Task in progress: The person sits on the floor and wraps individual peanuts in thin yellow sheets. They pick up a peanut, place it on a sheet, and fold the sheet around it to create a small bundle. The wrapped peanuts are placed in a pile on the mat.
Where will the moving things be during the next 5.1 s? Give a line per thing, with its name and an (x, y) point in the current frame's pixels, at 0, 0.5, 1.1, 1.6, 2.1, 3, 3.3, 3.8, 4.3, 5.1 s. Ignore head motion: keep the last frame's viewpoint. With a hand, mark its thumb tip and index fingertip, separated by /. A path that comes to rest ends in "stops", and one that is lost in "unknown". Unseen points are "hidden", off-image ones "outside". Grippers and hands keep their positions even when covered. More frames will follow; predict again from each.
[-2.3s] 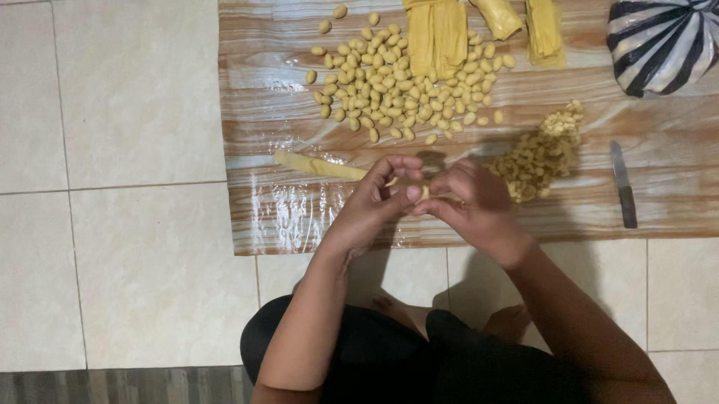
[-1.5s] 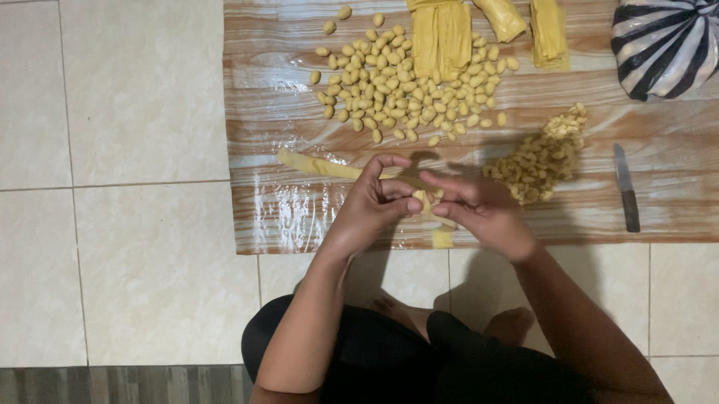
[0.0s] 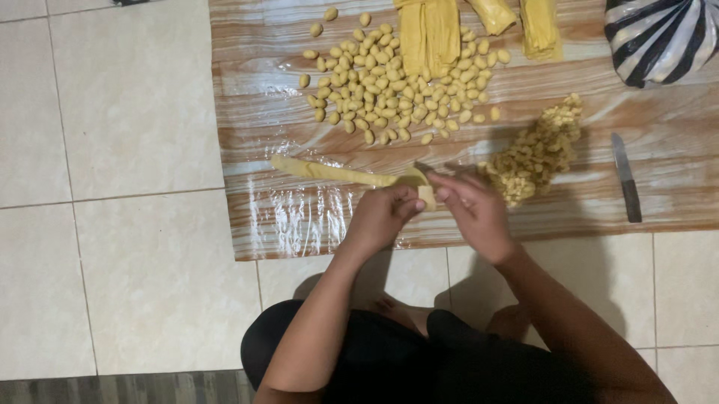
short yellow dough strip: (426, 196) (419, 202) (429, 193) (437, 215) (428, 212) (418, 221) (425, 205) (434, 202) (424, 203) (432, 206)
peanut: hidden hidden (430, 193) (425, 208) (428, 212) hidden hidden hidden hidden hidden
peanut: hidden hidden hidden hidden hidden hidden hidden (435, 181) (424, 203) (430, 207)
left hand: (422, 203)/(416, 203) (417, 208)/(410, 204) (423, 195)/(419, 185) (420, 206)/(415, 193) (437, 224)/(436, 205) (414, 217)/(411, 207) (428, 215)/(415, 209) (441, 214)/(432, 199) (426, 206)/(430, 200) (432, 227)/(429, 206)
right hand: (440, 192)/(433, 179) (482, 174)/(483, 174) (428, 204)/(434, 186) (427, 228)/(429, 205) (440, 218)/(440, 195) (418, 227)/(418, 221) (443, 186)/(441, 173) (439, 183)/(440, 172) (428, 211)/(425, 183) (442, 205)/(447, 205)

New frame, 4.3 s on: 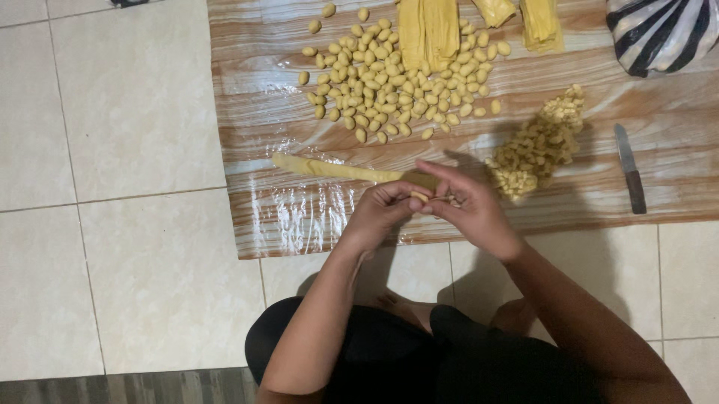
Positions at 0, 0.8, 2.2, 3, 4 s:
short yellow dough strip: (420, 198) (429, 201) (429, 202) (435, 209) hidden
peanut: (420, 198) (426, 202) (429, 202) (435, 209) hidden
left hand: (423, 201)/(427, 195) (428, 222)/(426, 201) (421, 199)/(431, 192) (419, 194)/(442, 217) (257, 171)/(256, 165)
right hand: (424, 206)/(421, 178) (438, 200)/(444, 199) (443, 204)/(444, 197) (430, 220)/(437, 200) (497, 156)/(495, 146)

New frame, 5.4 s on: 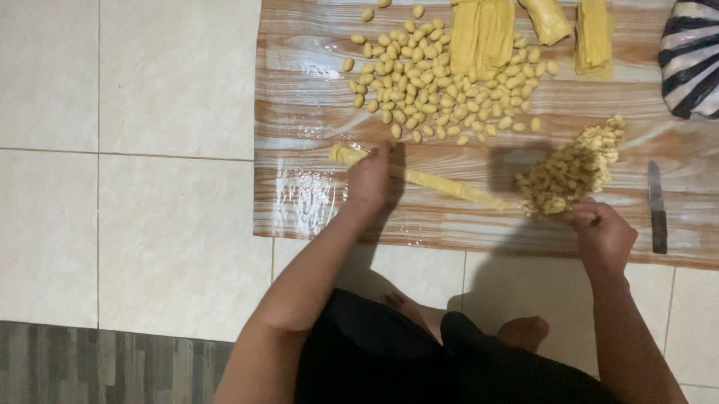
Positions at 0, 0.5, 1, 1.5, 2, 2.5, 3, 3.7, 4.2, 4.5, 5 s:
long yellow dough strip: (418, 177) (462, 177) (502, 195) (479, 180) (487, 201) (478, 186) (480, 194) (467, 181) (474, 189) (475, 195) (470, 188)
peanut: hidden hidden hidden hidden hidden (478, 204) (479, 212) (470, 216) (469, 218) (468, 227) (473, 217)
left hand: (385, 164)/(387, 149) (621, 202)/(635, 156) (503, 215)/(500, 188) (484, 231)/(494, 198) (495, 235)/(501, 204) (474, 217)/(473, 196) (471, 213)/(470, 189) (472, 239)/(471, 211) (461, 207)/(463, 183) (465, 218)/(460, 195) (468, 219)/(475, 209)
right hand: (576, 217)/(577, 210) (613, 200)/(612, 183) (563, 208)/(563, 203) (544, 220)/(549, 215) (487, 215)/(488, 202) (481, 214)/(489, 204) (473, 220)/(481, 203) (475, 223)/(485, 210) (473, 229)/(477, 206) (476, 239)/(478, 212) (482, 220)/(487, 221)

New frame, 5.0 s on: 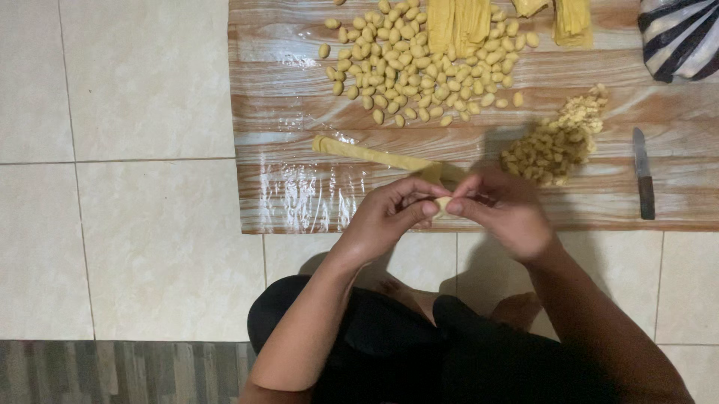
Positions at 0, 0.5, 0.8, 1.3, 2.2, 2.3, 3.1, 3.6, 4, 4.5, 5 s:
long yellow dough strip: (433, 177) (437, 198) (442, 177) (432, 182) (429, 168) (429, 167) (420, 167) (434, 173) (440, 174) (435, 173) (431, 170)
peanut: hidden hidden hidden hidden hidden hidden (445, 196) (443, 211) (443, 211) (439, 210) hidden
left hand: (436, 208)/(444, 196) (433, 200)/(441, 188) (440, 208)/(446, 201) (427, 197)/(432, 190) (431, 184)/(426, 183) (433, 183)/(429, 179) (445, 197)/(446, 185) (442, 222)/(437, 208) (437, 208)/(437, 175) (435, 211)/(435, 202) (439, 201)/(435, 172)
right hand: (452, 207)/(457, 207) (444, 216)/(449, 209) (439, 221)/(455, 210) (456, 208)/(460, 205) (517, 198)/(517, 189) (516, 198)/(517, 190) (442, 199)/(453, 164) (448, 218)/(451, 205) (450, 215)/(440, 184) (443, 215)/(445, 207) (447, 209)/(443, 196)

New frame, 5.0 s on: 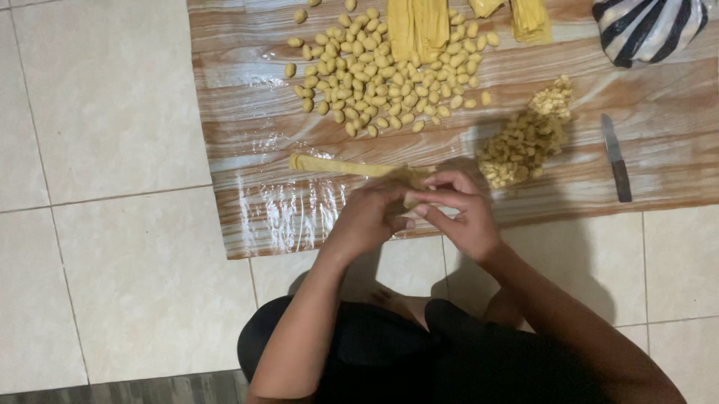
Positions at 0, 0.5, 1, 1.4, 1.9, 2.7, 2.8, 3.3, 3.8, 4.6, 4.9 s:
long yellow dough strip: (404, 176) (408, 175) (375, 173) (389, 172) (381, 170) (388, 172) (385, 172) (387, 171) (353, 165) (386, 171) (311, 158)
peanut: hidden hidden (390, 196) (400, 193) (404, 190) (401, 197) (399, 194) (388, 203) (387, 182) hidden hidden
left hand: (414, 206)/(408, 178) (417, 208)/(407, 200) (392, 185)/(373, 163) (404, 201)/(405, 191) (404, 203)/(401, 186) (400, 200)/(401, 195) (399, 201)/(402, 191) (389, 191)/(382, 182) (389, 188)/(391, 175) (397, 183)/(398, 177) (153, 158)/(161, 129)
right hand: (424, 213)/(419, 200) (506, 196)/(506, 189) (396, 202)/(396, 185) (408, 202)/(410, 179) (410, 196)/(406, 183) (404, 204)/(403, 196) (402, 201)/(402, 188) (395, 208)/(392, 184) (393, 200)/(395, 191) (425, 159)/(424, 138) (481, 162)/(476, 137)

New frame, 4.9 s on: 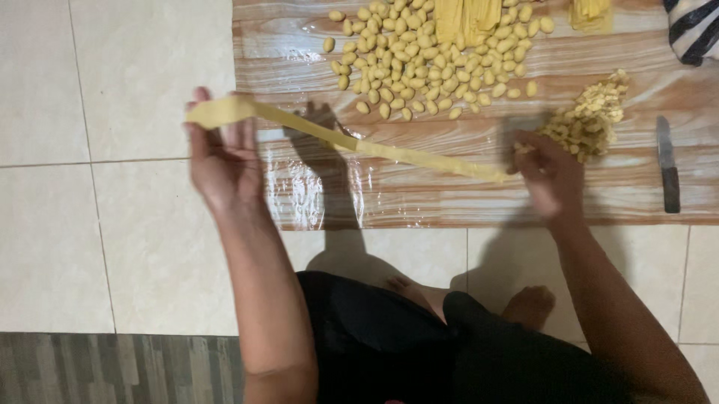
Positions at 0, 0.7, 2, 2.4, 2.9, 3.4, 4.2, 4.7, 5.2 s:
long yellow dough strip: (343, 140) (500, 123) (466, 168) (468, 164) (459, 165) (462, 167) (464, 173) (446, 172) (459, 166)
left hand: (188, 128)/(197, 99) (522, 147)/(518, 128) (459, 208)/(456, 188) (462, 216)/(467, 207) (455, 208)/(447, 187) (451, 211)/(444, 209) (476, 219)/(469, 205) (458, 189)/(441, 167) (455, 190)/(457, 178)
right hand: (520, 158)/(518, 130) (530, 183)/(529, 172) (455, 231)/(460, 202) (471, 216)/(472, 203) (454, 224)/(457, 198) (457, 218)/(459, 210) (541, 202)/(541, 195) (465, 188)/(462, 183) (459, 213)/(467, 192)

